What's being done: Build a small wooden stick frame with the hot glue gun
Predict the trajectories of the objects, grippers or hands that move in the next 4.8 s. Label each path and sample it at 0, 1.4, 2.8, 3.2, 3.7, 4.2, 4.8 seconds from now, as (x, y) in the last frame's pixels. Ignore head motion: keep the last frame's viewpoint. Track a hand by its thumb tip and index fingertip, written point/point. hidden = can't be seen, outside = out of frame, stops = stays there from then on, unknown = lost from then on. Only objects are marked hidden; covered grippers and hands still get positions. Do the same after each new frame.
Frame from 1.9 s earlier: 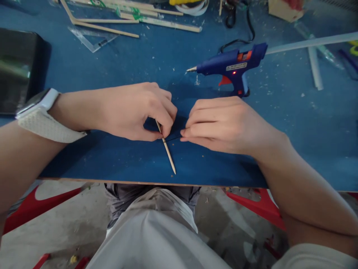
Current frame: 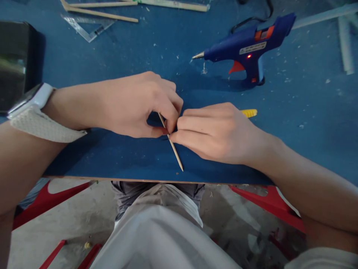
yellow utility knife with black blade: (206, 126) (176, 134) (178, 130) (178, 131) (185, 128) (177, 133) (179, 131)
right hand: (175, 132)/(179, 139) (178, 130)/(180, 138) (181, 131)/(182, 139) (187, 130)/(182, 134) (194, 121)/(201, 131) (176, 133)/(180, 139) (186, 131)/(180, 135)

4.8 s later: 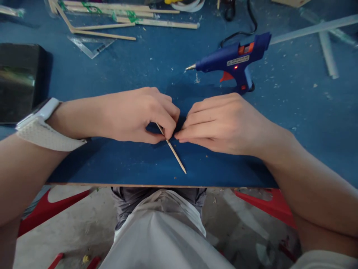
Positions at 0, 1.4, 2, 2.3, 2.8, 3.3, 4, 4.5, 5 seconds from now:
yellow utility knife with black blade: (176, 136) (208, 119) (206, 122) (207, 120) (204, 125) (177, 134) (176, 136) (174, 137) (173, 139)
left hand: (170, 130)/(164, 145) (175, 131)/(164, 139) (181, 134)/(165, 139) (178, 131)/(165, 138) (177, 126)/(167, 141) (180, 135)/(167, 141) (178, 131)/(165, 141) (184, 137)/(164, 141) (180, 138)/(163, 138)
right hand: (182, 136)/(177, 139) (184, 130)/(181, 137) (178, 135)/(180, 141) (180, 135)/(182, 141) (175, 140)/(175, 139) (185, 133)/(181, 138) (182, 134)/(182, 139) unknown

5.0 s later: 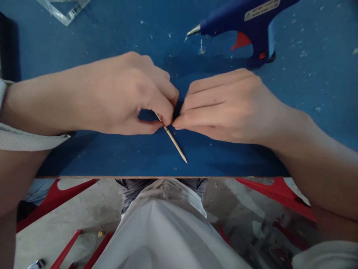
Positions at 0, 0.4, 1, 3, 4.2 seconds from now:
yellow utility knife with black blade: (171, 126) (204, 110) (178, 119) (177, 119) (180, 117)
left hand: (179, 124)/(160, 125) (181, 118)/(158, 124) (178, 113)/(161, 125) (170, 97)/(169, 106) (169, 107)/(168, 112)
right hand: (178, 116)/(183, 124) (174, 123)/(179, 126) (180, 116)/(184, 122) (191, 119)/(182, 124) (192, 114)/(184, 115)

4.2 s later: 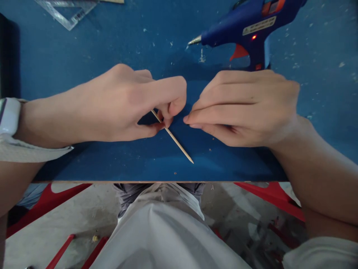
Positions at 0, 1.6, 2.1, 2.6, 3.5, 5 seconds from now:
yellow utility knife with black blade: (180, 123) (198, 101) (198, 101) (189, 108) (175, 121) (173, 126)
left hand: (172, 115)/(170, 118) (160, 119)/(177, 119) (160, 121)/(173, 121) (163, 120)/(171, 122) (163, 109)/(166, 114) (167, 106)/(166, 119)

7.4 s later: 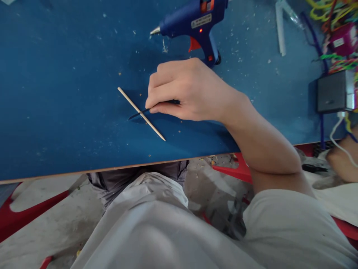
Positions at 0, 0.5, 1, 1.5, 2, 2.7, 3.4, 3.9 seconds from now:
right hand: (149, 104)/(150, 112) (147, 103)/(151, 110) (151, 105)/(151, 112) (155, 103)/(150, 111) stops

